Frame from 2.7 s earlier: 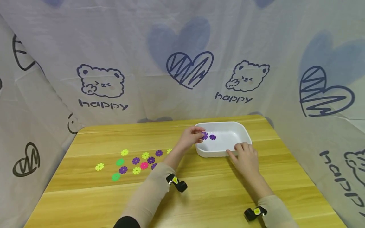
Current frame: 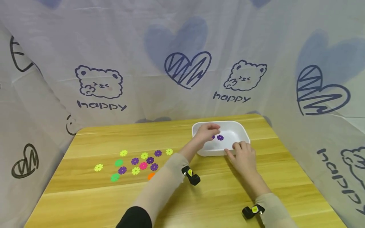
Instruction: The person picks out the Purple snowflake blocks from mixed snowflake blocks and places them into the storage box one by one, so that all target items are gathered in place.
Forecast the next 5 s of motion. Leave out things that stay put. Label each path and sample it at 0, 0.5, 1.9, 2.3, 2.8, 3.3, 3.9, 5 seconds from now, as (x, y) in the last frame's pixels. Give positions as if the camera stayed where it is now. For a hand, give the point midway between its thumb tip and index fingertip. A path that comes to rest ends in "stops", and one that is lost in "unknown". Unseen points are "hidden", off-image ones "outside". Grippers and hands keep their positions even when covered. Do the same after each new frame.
purple snowflake block: (122, 170) (122, 170) hidden hidden (122, 169) (122, 169) (120, 169) (119, 160)
left hand: (217, 128) (207, 132) (142, 149) (128, 158) (124, 163) (125, 164) (124, 164) (121, 154)

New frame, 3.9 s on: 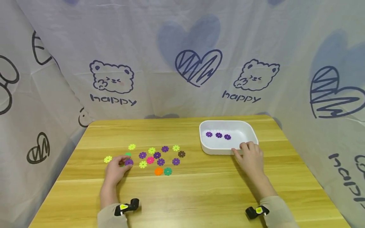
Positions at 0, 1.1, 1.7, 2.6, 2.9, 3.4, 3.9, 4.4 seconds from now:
purple snowflake block: (129, 162) (128, 153) (146, 143) (186, 139) (197, 137) (214, 132) (226, 130) (231, 132)
left hand: (132, 158) (130, 148) (147, 139) (187, 135) (198, 134) (214, 129) (224, 126) (228, 130)

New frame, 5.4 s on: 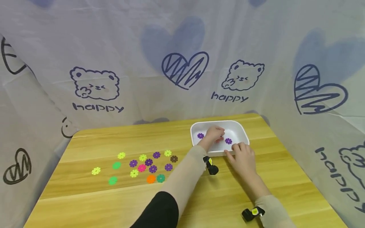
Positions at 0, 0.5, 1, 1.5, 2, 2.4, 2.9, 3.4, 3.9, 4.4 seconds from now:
left hand: (221, 131) (217, 129) (205, 133) (186, 139) (157, 140) (138, 143) (133, 152) (136, 157) (137, 158) (132, 157)

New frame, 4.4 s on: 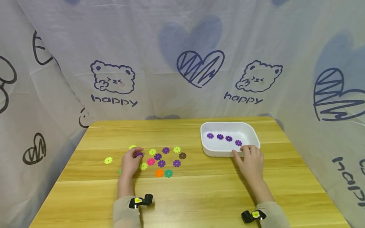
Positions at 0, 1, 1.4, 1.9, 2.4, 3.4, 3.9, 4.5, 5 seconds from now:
purple snowflake block: (140, 155) (150, 146) (165, 144) (186, 145) (202, 142) (218, 141) (215, 143) stops
left hand: (143, 151) (151, 142) (166, 140) (186, 141) (201, 137) (217, 138) (214, 138) (219, 129) (212, 123)

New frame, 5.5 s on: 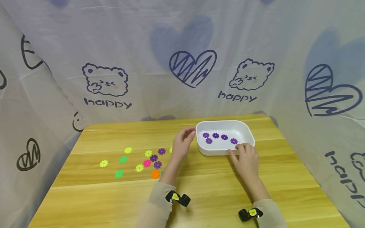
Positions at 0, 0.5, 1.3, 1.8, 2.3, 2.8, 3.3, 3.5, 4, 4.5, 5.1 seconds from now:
dark purple snowflake block: (154, 158) (154, 158) (154, 158) (154, 157) (153, 157) (154, 154) (164, 146) (171, 145) (187, 137) (200, 129) (218, 132)
left hand: (193, 129) (173, 137) (156, 152) (156, 153) (155, 153) (154, 148) (163, 142) (169, 141) (184, 132) (197, 124) (213, 127)

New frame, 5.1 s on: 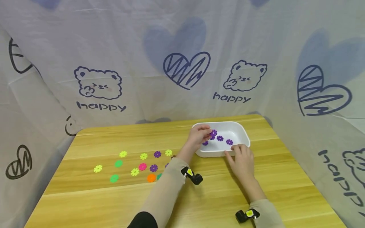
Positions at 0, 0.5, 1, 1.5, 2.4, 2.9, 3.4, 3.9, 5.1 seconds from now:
dark purple snowflake block: (213, 133) (212, 140) (212, 143) stops
left hand: (208, 128) (208, 135) (207, 137) (210, 129) (182, 135) (157, 140) (156, 146) (158, 150) (159, 146)

